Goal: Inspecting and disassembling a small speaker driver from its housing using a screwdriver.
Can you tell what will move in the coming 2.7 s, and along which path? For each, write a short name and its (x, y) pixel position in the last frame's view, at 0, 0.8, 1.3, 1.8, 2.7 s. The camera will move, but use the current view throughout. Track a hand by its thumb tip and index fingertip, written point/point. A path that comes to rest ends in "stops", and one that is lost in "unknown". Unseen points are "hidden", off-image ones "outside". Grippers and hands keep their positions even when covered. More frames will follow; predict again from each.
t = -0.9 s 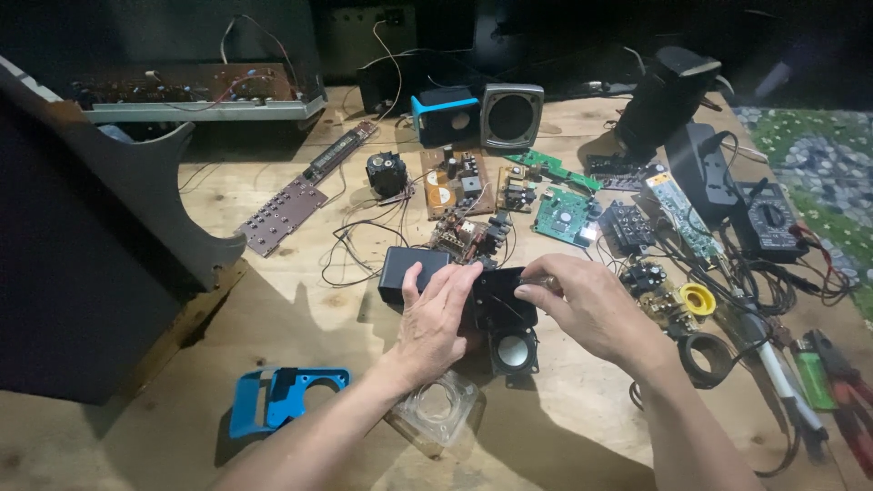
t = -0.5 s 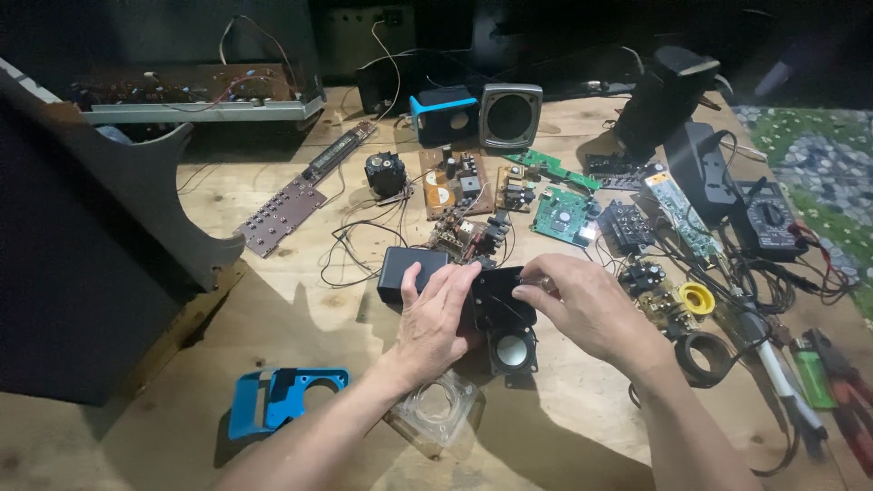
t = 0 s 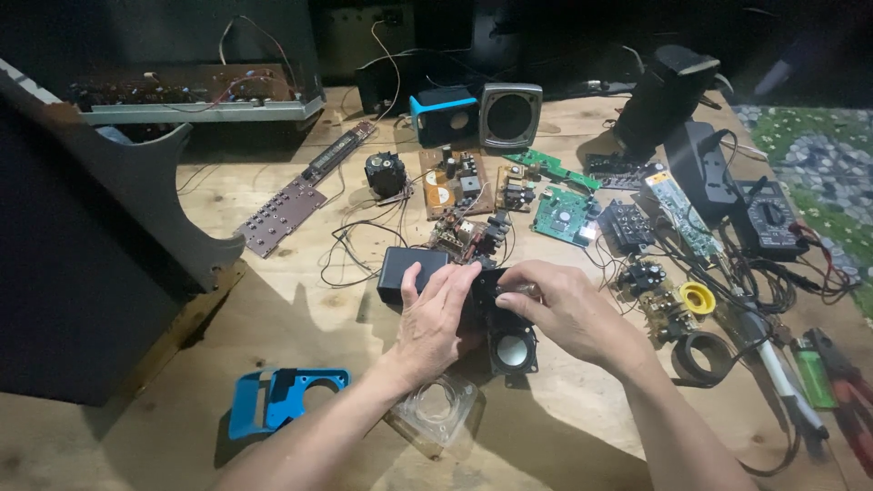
small clear-handled screwdriver: (527, 289) (535, 299) (521, 304) (514, 301) (546, 326)
left hand: (466, 333)/(478, 267) (464, 330)/(477, 268) (452, 315)/(477, 268) (476, 326)/(477, 271) (468, 327)/(476, 267)
right hand: (502, 297)/(492, 282) (512, 307)/(506, 297) (496, 316)/(490, 306) (487, 313)/(483, 300) (532, 331)/(534, 310)

